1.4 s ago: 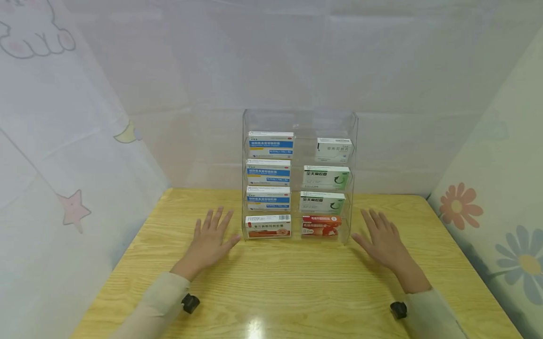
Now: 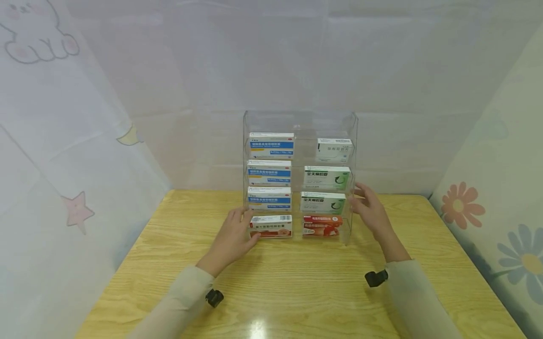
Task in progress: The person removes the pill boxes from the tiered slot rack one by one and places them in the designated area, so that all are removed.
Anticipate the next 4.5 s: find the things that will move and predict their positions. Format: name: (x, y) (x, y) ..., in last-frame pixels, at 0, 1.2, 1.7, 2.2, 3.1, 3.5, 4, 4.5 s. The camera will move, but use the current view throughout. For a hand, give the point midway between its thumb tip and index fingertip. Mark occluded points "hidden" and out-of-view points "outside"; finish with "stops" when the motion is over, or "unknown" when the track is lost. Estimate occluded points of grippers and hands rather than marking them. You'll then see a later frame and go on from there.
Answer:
white and red pill box: (270, 227) (271, 226) (271, 225) (271, 214) (245, 230) (228, 239) (213, 237) (218, 229)
left hand: (251, 223) (255, 222) (256, 220) (255, 212) (224, 224) (209, 232) (196, 230) (200, 222)

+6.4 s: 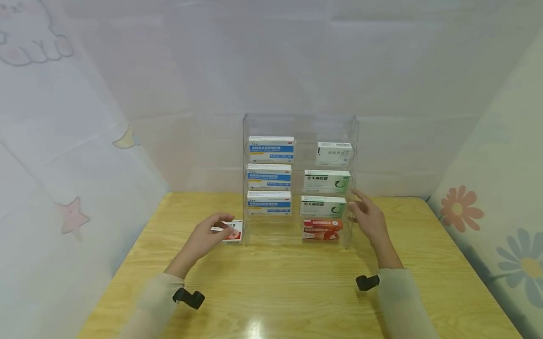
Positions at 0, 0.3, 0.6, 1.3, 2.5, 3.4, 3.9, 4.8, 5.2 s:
red pill box: (322, 230) (322, 230) (322, 230) (322, 230) (326, 233) (311, 238) (288, 250) (234, 271) (218, 270)
left hand: (227, 223) (251, 231) (273, 236) (298, 225) (308, 229) (291, 231) (270, 242) (215, 257) (199, 255)
right hand: (344, 195) (345, 184) stops

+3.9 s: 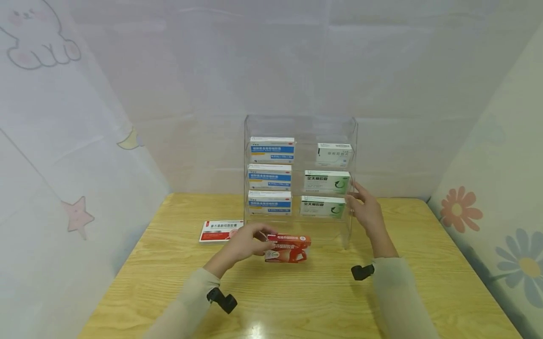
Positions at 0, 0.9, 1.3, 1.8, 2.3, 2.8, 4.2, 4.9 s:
red pill box: (288, 249) (234, 268) (218, 267) (215, 263) (216, 261) stops
left hand: (270, 240) (215, 255) (200, 253) (197, 250) (199, 249) (196, 242) (236, 207) (248, 197)

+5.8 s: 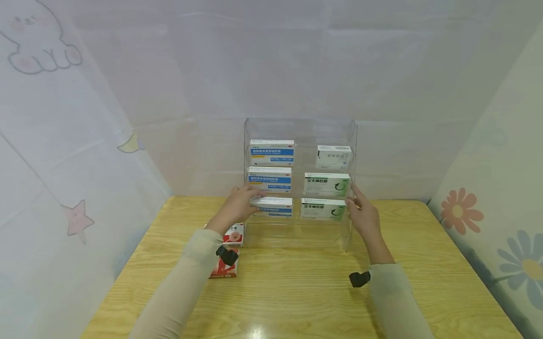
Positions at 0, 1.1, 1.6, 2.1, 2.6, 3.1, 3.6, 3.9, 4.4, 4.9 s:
blue and white pill box: (271, 207) (273, 193) (274, 210) (274, 230) (273, 244) (274, 257) (272, 263) stops
left hand: (256, 203) (258, 190) (257, 203) (256, 222) (254, 233) (256, 243) (255, 250) stops

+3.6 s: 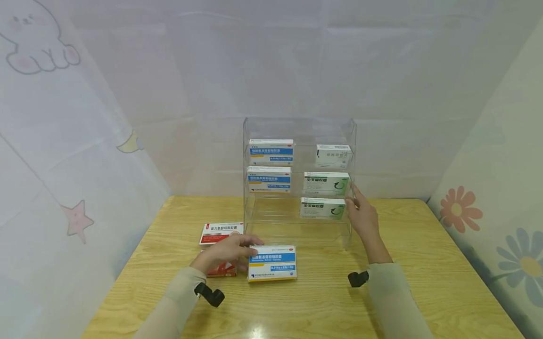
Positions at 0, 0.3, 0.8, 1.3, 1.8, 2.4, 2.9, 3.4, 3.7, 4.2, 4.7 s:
left hand: (254, 250) (253, 249) (252, 250) (252, 253) (261, 241) (278, 222) (287, 205) (295, 202) (298, 202) (303, 206) (303, 203)

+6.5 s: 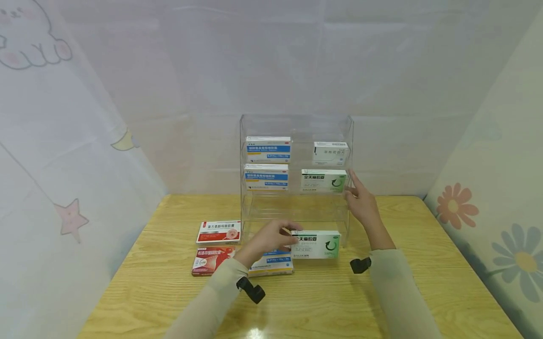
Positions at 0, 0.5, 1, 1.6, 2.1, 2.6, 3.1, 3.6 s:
green and white pill box: (316, 245) (321, 252) (323, 258) stops
left hand: (294, 236) (300, 242) (303, 247) (301, 250) (296, 240) (286, 222) (266, 202) (247, 179)

